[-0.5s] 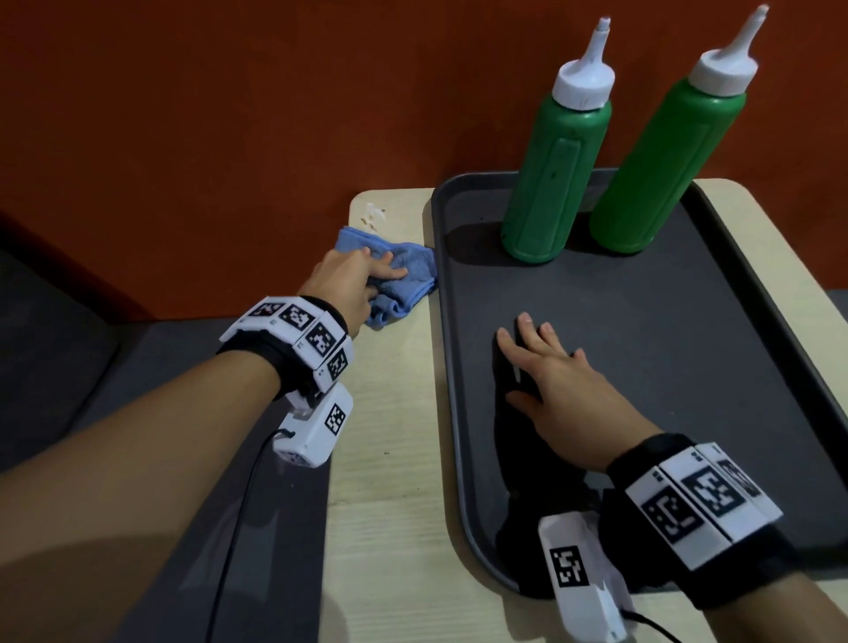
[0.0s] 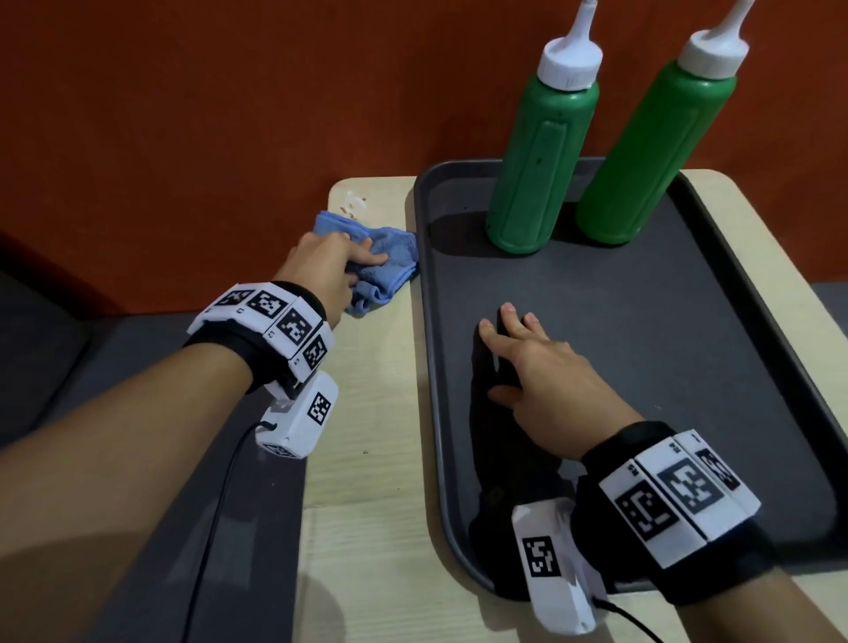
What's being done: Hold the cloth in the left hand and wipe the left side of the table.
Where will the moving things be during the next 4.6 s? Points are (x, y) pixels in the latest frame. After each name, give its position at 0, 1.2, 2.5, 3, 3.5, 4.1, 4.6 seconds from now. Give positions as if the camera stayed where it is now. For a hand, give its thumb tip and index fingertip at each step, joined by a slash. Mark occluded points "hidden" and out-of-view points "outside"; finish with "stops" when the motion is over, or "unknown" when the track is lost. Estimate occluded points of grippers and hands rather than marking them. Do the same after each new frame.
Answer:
blue cloth: (375, 261) (374, 248) hidden (375, 217) (375, 212) (374, 205) (375, 195)
right hand: (498, 386)/(481, 311) (468, 352)/(471, 277) (462, 314)/(457, 249) stops

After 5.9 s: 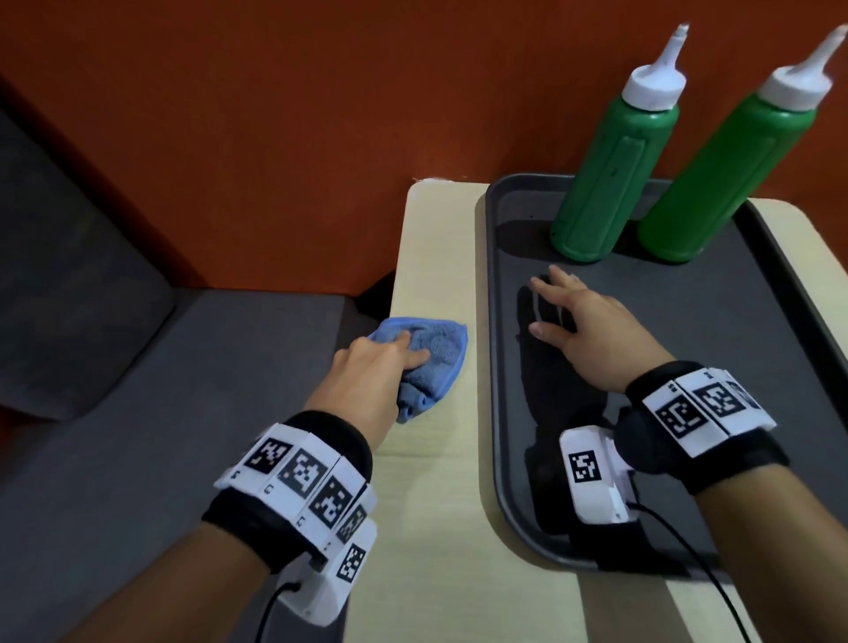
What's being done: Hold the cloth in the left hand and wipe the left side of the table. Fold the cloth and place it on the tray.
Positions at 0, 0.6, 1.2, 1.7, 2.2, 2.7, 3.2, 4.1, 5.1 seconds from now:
blue cloth: (423, 361) (419, 479) outside outside outside outside outside outside (675, 376)
left hand: (387, 380)/(424, 332) (382, 512)/(426, 444) outside outside outside outside outside outside (617, 367)/(604, 339)
right hand: (534, 324)/(532, 271) (534, 420)/(533, 357) outside/(607, 634) outside outside outside outside outside (740, 358)/(740, 354)

